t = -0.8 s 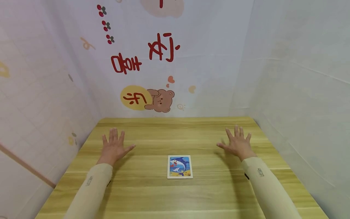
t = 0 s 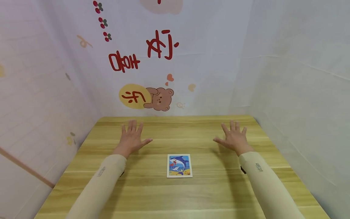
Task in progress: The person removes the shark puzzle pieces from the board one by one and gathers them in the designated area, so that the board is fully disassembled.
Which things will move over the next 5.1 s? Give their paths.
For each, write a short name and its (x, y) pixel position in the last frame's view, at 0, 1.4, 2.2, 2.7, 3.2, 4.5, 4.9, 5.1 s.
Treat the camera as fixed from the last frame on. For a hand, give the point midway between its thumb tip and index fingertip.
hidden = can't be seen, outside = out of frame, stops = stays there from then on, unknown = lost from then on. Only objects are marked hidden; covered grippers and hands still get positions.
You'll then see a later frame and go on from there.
left hand: (145, 132) (169, 139) (179, 157) (182, 161) stops
right hand: (220, 132) (206, 137) (192, 154) (187, 160) stops

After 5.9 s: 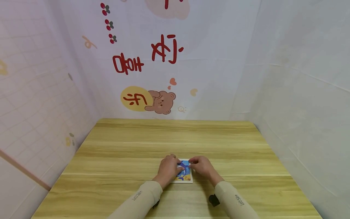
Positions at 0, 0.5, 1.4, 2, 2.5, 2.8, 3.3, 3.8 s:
light blue corner puzzle piece: (186, 164) (187, 164) (186, 163) (186, 163) (187, 163) (192, 163) (210, 163) (223, 165)
right hand: (189, 166) (189, 165) (189, 164) (187, 165) (189, 166) (194, 164) (212, 164) (226, 166)

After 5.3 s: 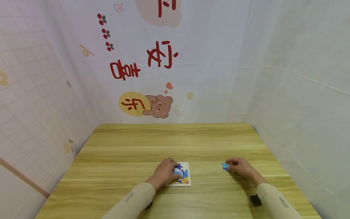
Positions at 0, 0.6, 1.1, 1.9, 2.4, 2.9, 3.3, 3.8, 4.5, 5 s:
dark blue shark-fin puzzle piece: hidden (177, 166) (177, 166) (177, 166) (177, 166) (177, 166) (177, 166) (180, 165) (192, 166) (205, 166)
left hand: (180, 173) (174, 171) stops
right hand: (228, 167) (209, 161) (186, 165) (181, 169) (181, 169) (180, 168) (179, 169) (181, 168) (194, 168) (207, 168)

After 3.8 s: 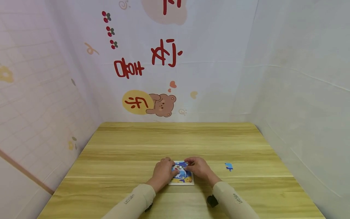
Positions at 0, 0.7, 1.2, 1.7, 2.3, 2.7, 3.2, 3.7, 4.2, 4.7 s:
dark blue shark-fin puzzle piece: (183, 164) (195, 165) (208, 165) (218, 165) stops
left hand: (177, 171) (177, 171) (177, 171) (177, 171) (177, 171) (177, 171) (177, 170) (171, 173) (172, 176) (172, 177)
right hand: (184, 167) (197, 167) (211, 167) (220, 168) (223, 167) (223, 169) (218, 165) (198, 164) (180, 167) (177, 169)

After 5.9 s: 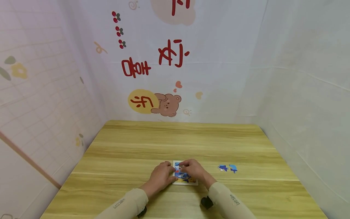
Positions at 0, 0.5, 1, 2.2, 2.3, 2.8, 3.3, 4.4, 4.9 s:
blue and white corner puzzle piece: (178, 165) (178, 165) (178, 165) (182, 165) (185, 165) (200, 165) (207, 167) (213, 168) (214, 167)
right hand: (180, 169) (180, 168) (180, 167) (184, 165) (187, 165) (202, 166) (210, 168) (214, 168) (203, 168)

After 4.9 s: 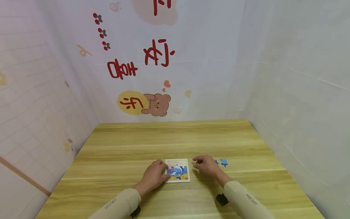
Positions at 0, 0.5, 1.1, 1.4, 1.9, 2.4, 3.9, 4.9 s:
blue shark-body edge puzzle piece: (184, 170) (184, 170) (185, 170) (185, 170) (184, 170) (184, 169) (206, 175) (227, 174)
left hand: (168, 174) (174, 174) (177, 175) (178, 175) (178, 175) stops
right hand: (194, 165) (184, 171) (184, 172) (184, 173) (184, 172) (183, 171) (208, 176) (228, 176)

